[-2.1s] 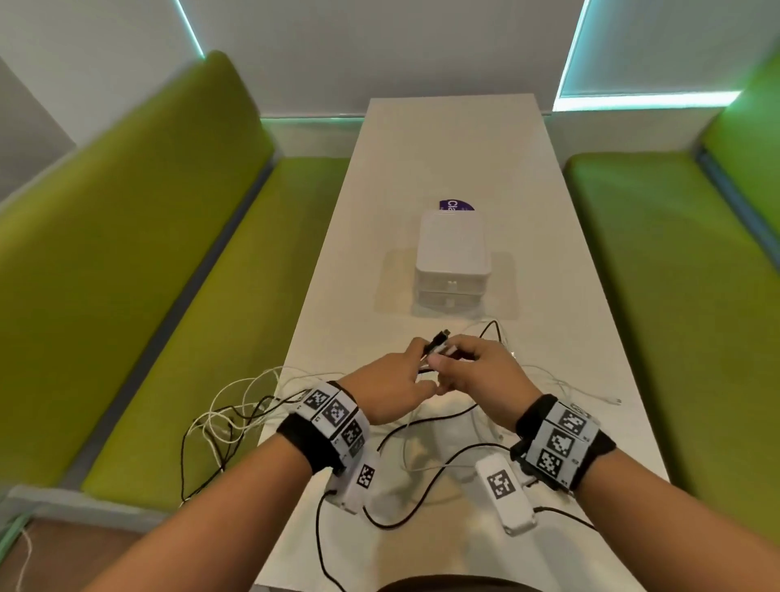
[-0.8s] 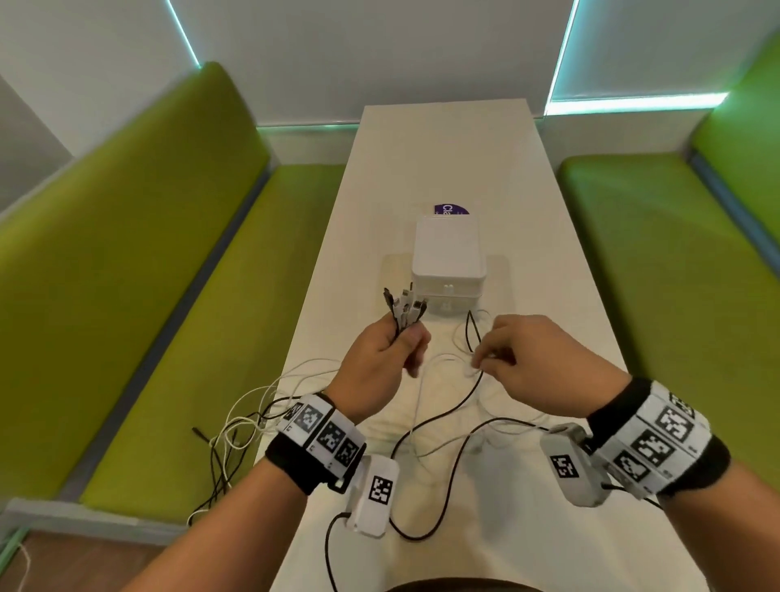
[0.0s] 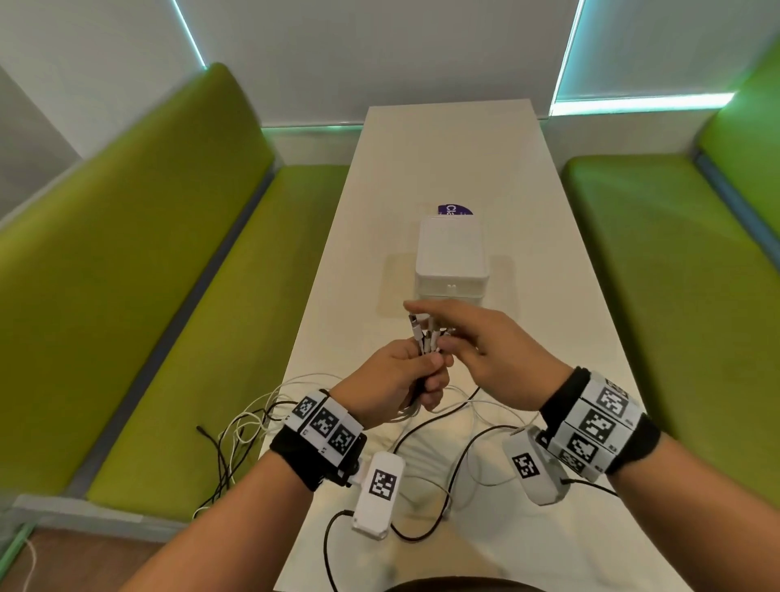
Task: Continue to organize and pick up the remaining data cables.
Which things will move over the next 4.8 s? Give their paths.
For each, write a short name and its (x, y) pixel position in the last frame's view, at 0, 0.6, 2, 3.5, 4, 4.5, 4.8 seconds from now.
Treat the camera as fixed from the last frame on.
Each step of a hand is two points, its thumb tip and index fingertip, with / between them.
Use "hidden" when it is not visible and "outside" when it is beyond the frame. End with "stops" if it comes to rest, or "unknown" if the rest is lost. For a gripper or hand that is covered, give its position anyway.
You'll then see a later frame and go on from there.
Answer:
bundle of black and white cables: (423, 354) (420, 353) (338, 336) (418, 342) (339, 308) (295, 307) (191, 313)
white data cable: (457, 433) (453, 430) (432, 372) (454, 396) (418, 346) (413, 346) (120, 305)
left hand: (442, 355)/(446, 367) (432, 345)/(446, 368) (348, 350)/(345, 344) (436, 357)/(433, 345) (358, 332)/(345, 314) (344, 331)/(306, 333) (208, 339)/(187, 329)
right hand: (443, 336)/(410, 297) (442, 337)/(406, 304) (478, 338)/(472, 351) (427, 354)/(445, 371) (483, 332)/(480, 350) (492, 347)/(507, 366) (594, 369)/(583, 363)

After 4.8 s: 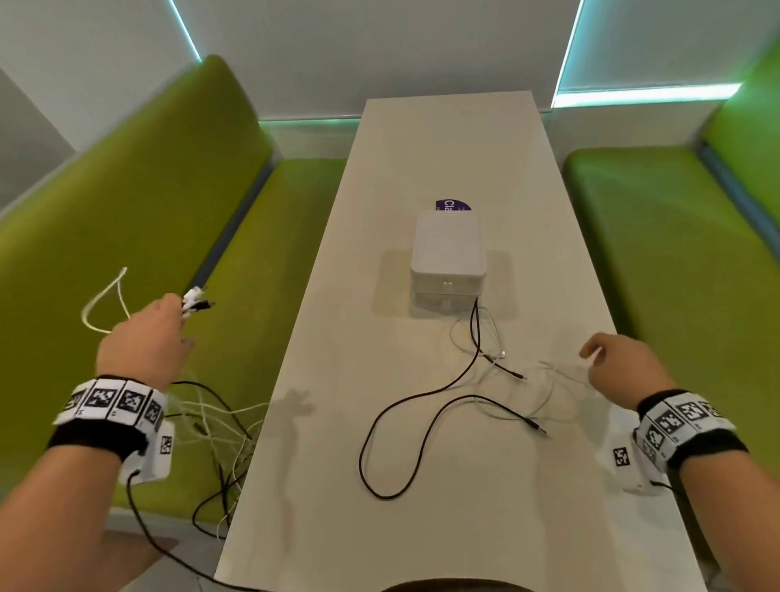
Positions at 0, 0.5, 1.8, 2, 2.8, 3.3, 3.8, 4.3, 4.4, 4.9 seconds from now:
bundle of black and white cables: (180, 312) (325, 301) (365, 342) (390, 332) (403, 333) (348, 312) (296, 324) (344, 323) (383, 331) (412, 338)
black data cable: (420, 430) (420, 430) (420, 430) (420, 430) (420, 430) (420, 430) (420, 430) (416, 431) (408, 436) (421, 459)
white data cable: (518, 381) (508, 349) (426, 357) (411, 372) (410, 389) (403, 328) (314, 380) hidden hidden hidden
left hand: (199, 339)/(176, 329) (331, 305)/(337, 319) (382, 361)/(361, 356) (417, 356)/(411, 344) (436, 356)/(423, 346) (363, 335)/(355, 304) (313, 334)/(309, 318) (341, 333)/(352, 340) (377, 342)/(387, 353) (426, 345)/(433, 361)
right hand: (591, 368)/(581, 363) (566, 313)/(566, 316) (462, 337)/(457, 344) (433, 351)/(429, 356) (422, 347)/(435, 345) (457, 326)/(453, 333) (498, 379)/(512, 384) (492, 431)/(482, 426) (469, 416)/(454, 412) (438, 332)/(445, 310)

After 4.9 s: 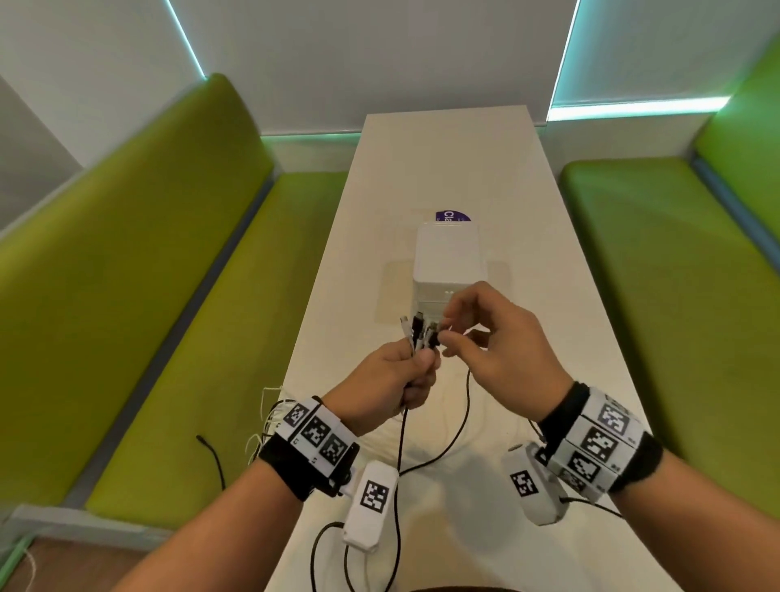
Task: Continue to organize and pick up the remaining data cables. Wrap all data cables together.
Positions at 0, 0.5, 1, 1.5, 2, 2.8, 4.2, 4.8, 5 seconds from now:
bundle of black and white cables: (417, 345) (371, 312) (314, 276) (413, 274) (424, 291) (408, 374) (428, 338) (438, 372) (435, 381)
black data cable: (436, 452) (454, 465) (449, 339) (478, 317) (512, 352) hidden hidden hidden hidden
left hand: (430, 352)/(437, 367) (383, 298)/(383, 321) (334, 282)/(345, 264) (431, 286)/(427, 287) (437, 315)/(438, 307) (397, 309)/(399, 290) (378, 319)/(377, 297) (434, 398)/(418, 330) (445, 383)/(446, 363)
right hand: (442, 339)/(449, 317) (409, 400)/(401, 402) (511, 389)/(527, 346) (421, 337)/(457, 323) (403, 385)/(408, 326) (408, 388)/(458, 407) (449, 374)/(492, 390) (458, 370)/(475, 393) (436, 362)/(444, 391)

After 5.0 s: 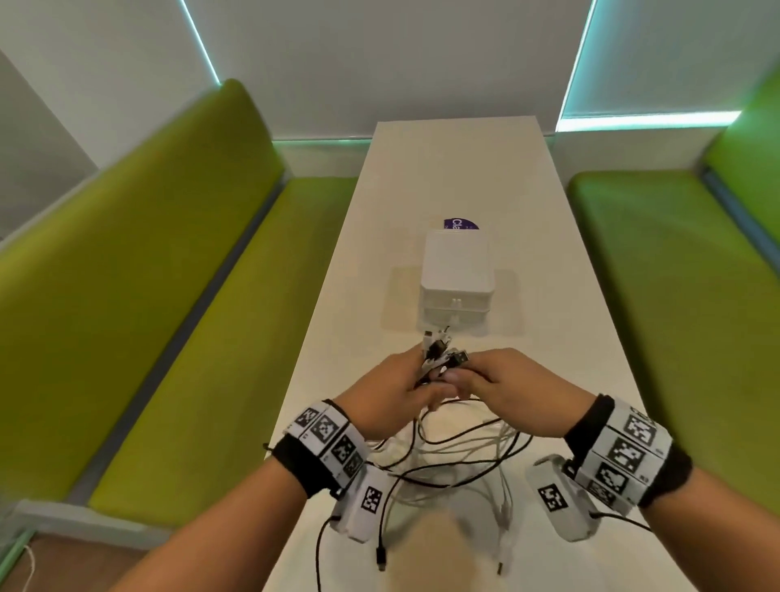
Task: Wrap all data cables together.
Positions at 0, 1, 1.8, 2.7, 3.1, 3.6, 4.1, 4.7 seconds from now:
bundle of black and white cables: (441, 388) (431, 352) (461, 341) (508, 360) (480, 356) (423, 365) (471, 375) (444, 372)
left hand: (451, 390)/(453, 370) (371, 347)/(356, 328) (394, 313)/(390, 289) (494, 349)/(500, 332) (390, 316)/(384, 314) (409, 289)/(406, 311) (388, 317)/(393, 326) (432, 305)/(438, 331)
right hand: (443, 369)/(450, 398) (493, 360)/(500, 390) (510, 393)/(540, 409) (502, 392)/(502, 370) (640, 361)/(657, 344) (404, 389)/(435, 406) (543, 392)/(598, 398) (423, 396)/(428, 358)

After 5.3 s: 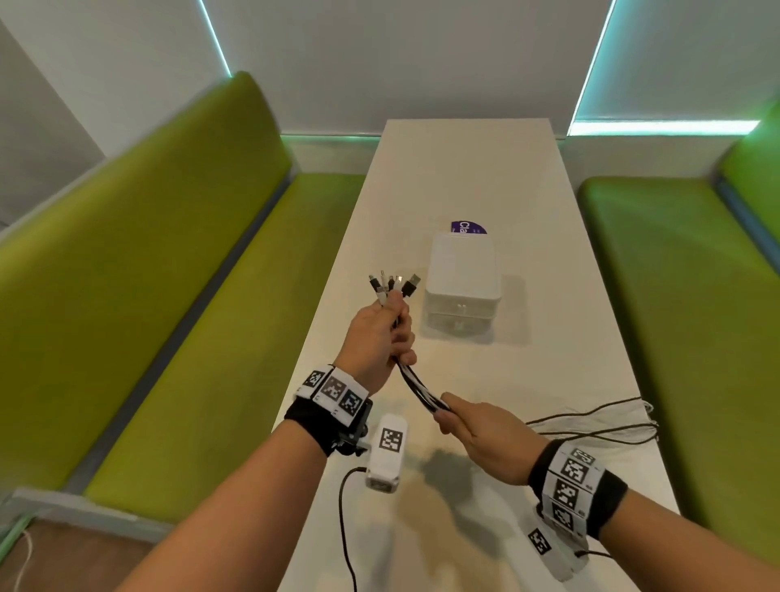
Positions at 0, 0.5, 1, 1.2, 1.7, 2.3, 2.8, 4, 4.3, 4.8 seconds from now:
bundle of black and white cables: (420, 391) (433, 373) (426, 363) (423, 359) (425, 350) (428, 343) (407, 338) (439, 376) (437, 381) (431, 360)
left hand: (397, 287)/(402, 315) (459, 355)/(453, 366) (448, 358)/(444, 371) (432, 336)/(461, 341) (412, 321)/(456, 330) (418, 308)/(451, 336) (389, 294)/(420, 323) (480, 388)/(472, 381) (452, 353)/(463, 387) (421, 326)/(458, 343)
right hand: (436, 412)/(447, 425) (447, 345)/(454, 359) (441, 343)/(455, 339) (466, 339)/(463, 333) (449, 359)/(453, 362) (418, 367)/(422, 368) (444, 379)/(458, 396) (442, 350)/(425, 348) (455, 343)/(431, 329) (461, 339)/(458, 326)

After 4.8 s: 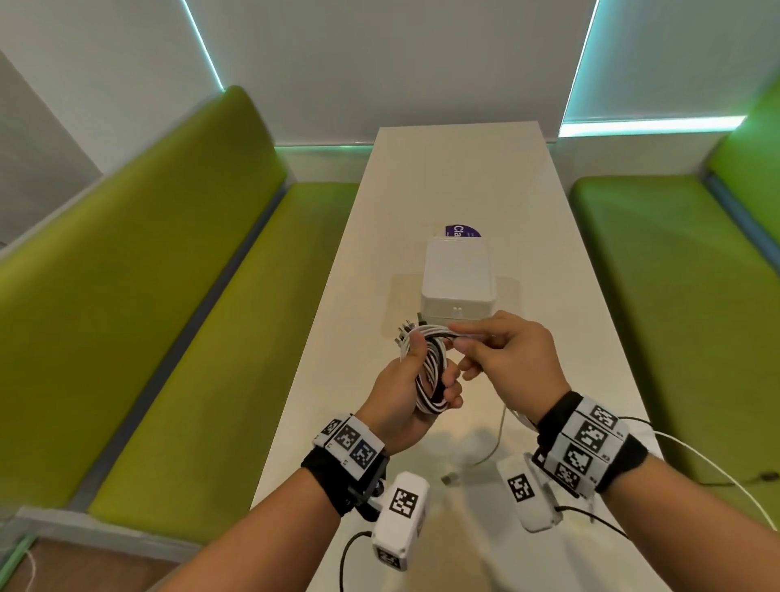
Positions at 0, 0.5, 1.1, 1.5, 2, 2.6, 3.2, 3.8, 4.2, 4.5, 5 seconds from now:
bundle of black and white cables: (428, 364) (417, 344) (357, 322) (356, 327) (391, 327) (404, 345) (432, 389) (432, 394) (428, 375) (428, 368) (428, 362)
left hand: (417, 330)/(455, 346) (399, 309)/(448, 320) (375, 294)/(369, 307) (371, 301)/(369, 314) (378, 282)/(411, 305) (436, 316)/(422, 326) (421, 329)/(465, 380) (457, 377)/(474, 390) (431, 345)/(457, 351) (431, 339)/(449, 344) (448, 347)/(457, 339)
right hand: (457, 342)/(454, 328) (441, 346)/(435, 331) (441, 427)/(475, 447) (514, 406)/(539, 405) (419, 397)/(413, 380) (433, 426)/(434, 417) (431, 368)/(425, 359) (446, 348)/(458, 336) (452, 338)/(450, 326) (453, 340)/(456, 337) (453, 353)/(465, 344)

